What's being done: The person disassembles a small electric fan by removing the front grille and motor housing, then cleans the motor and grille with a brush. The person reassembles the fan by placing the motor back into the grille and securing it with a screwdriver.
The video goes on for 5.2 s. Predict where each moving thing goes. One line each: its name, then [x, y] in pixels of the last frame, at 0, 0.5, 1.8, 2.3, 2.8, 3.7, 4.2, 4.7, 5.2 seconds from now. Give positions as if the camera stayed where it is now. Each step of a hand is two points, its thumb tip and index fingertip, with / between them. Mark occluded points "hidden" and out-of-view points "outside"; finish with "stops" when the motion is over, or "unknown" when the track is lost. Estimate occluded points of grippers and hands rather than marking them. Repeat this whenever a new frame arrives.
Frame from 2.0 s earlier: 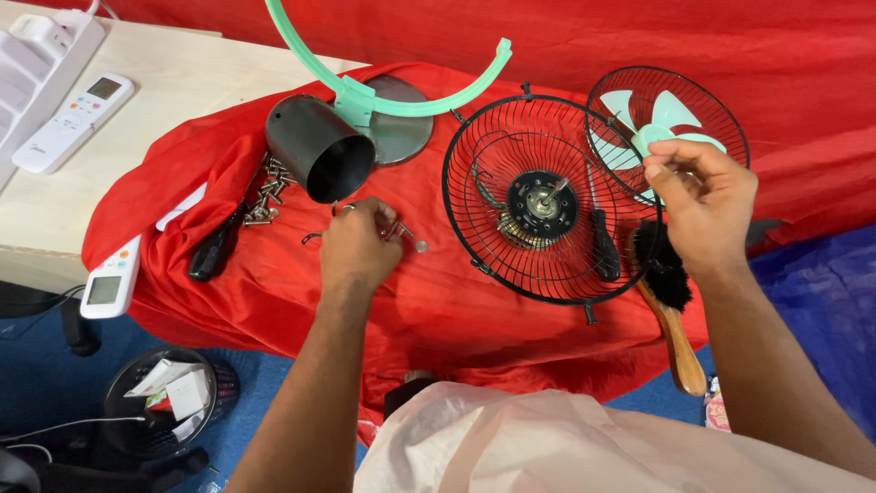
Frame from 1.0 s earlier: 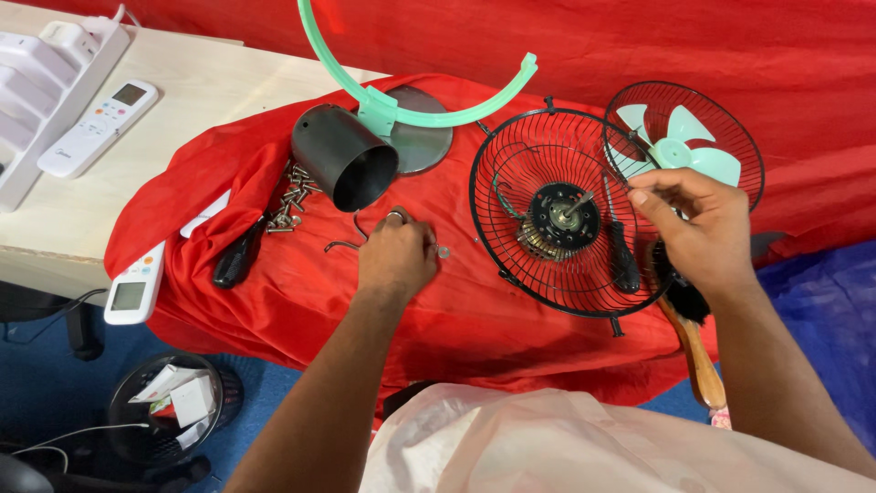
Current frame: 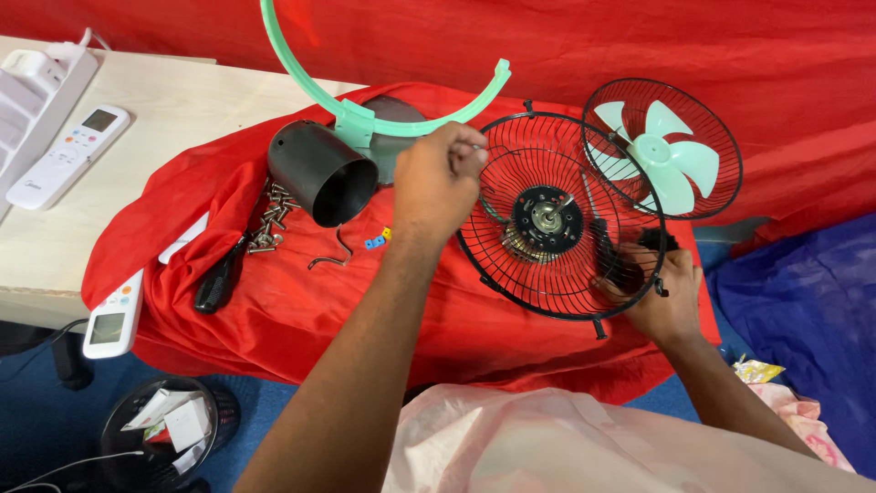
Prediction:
black-handled screwdriver: [604, 240] [662, 238] [707, 222] [800, 182] [712, 162] [665, 154] [657, 148] [662, 142] [666, 142]
left hand: [480, 156]/[479, 145] [536, 222]/[549, 220] [537, 226]/[548, 230] [535, 228]/[546, 230] [532, 229]/[547, 233] [546, 253]/[543, 232] stops
right hand: [596, 285]/[621, 252] [681, 268]/[699, 243] [714, 227]/[732, 202] [823, 158]/outside [730, 137]/[777, 88] [664, 139]/[705, 74] [671, 130]/[697, 62] [660, 134]/[683, 59] [656, 134]/[677, 66]

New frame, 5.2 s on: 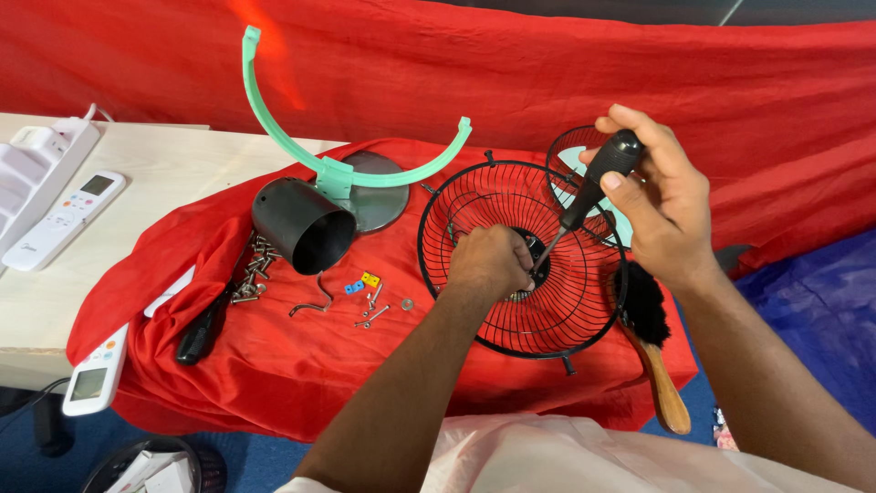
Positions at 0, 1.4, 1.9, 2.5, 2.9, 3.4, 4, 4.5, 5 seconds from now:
black-handled screwdriver: [587, 197] [583, 203] [578, 204] [583, 203] [580, 212] [578, 209] [573, 202] [566, 205] [574, 203]
right hand: [605, 182]/[617, 123] [609, 173]/[602, 128] [606, 177]/[588, 134] [620, 168]/[600, 129] [577, 178]/[589, 142] [581, 178]/[587, 145] [581, 179]/[580, 127] [584, 187]/[577, 134] [572, 181]/[587, 125]

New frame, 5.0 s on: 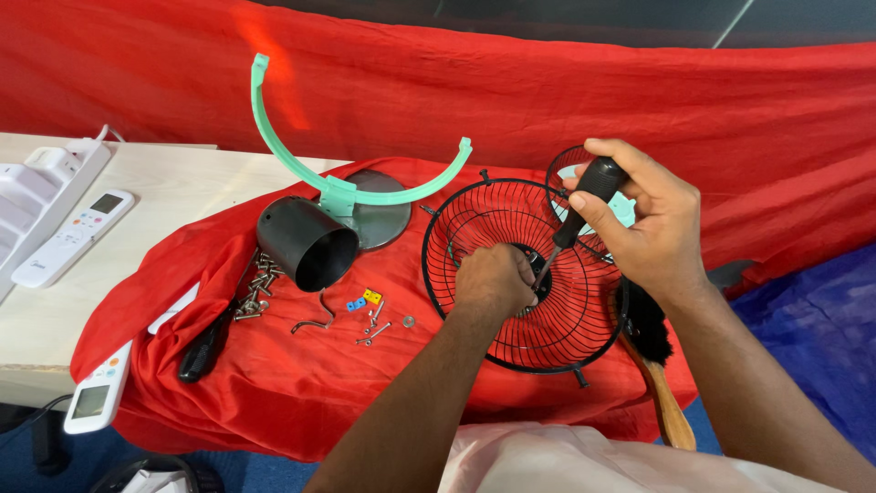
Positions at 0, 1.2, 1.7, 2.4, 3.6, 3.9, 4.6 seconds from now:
black-handled screwdriver: [576, 219] [584, 216] [587, 217] [592, 224] [593, 229] [586, 223] [579, 228]
left hand: [532, 306]/[530, 290] [535, 301]/[532, 287] [535, 301]/[533, 288] [531, 301]/[532, 285] [541, 293]/[541, 287] [545, 294]/[544, 286] [532, 295]/[545, 286]
right hand: [574, 198]/[587, 143] [576, 194]/[596, 146] [588, 199]/[595, 146] [591, 193]/[607, 154] [601, 198]/[621, 162] [623, 199]/[622, 145] [582, 210]/[599, 159]

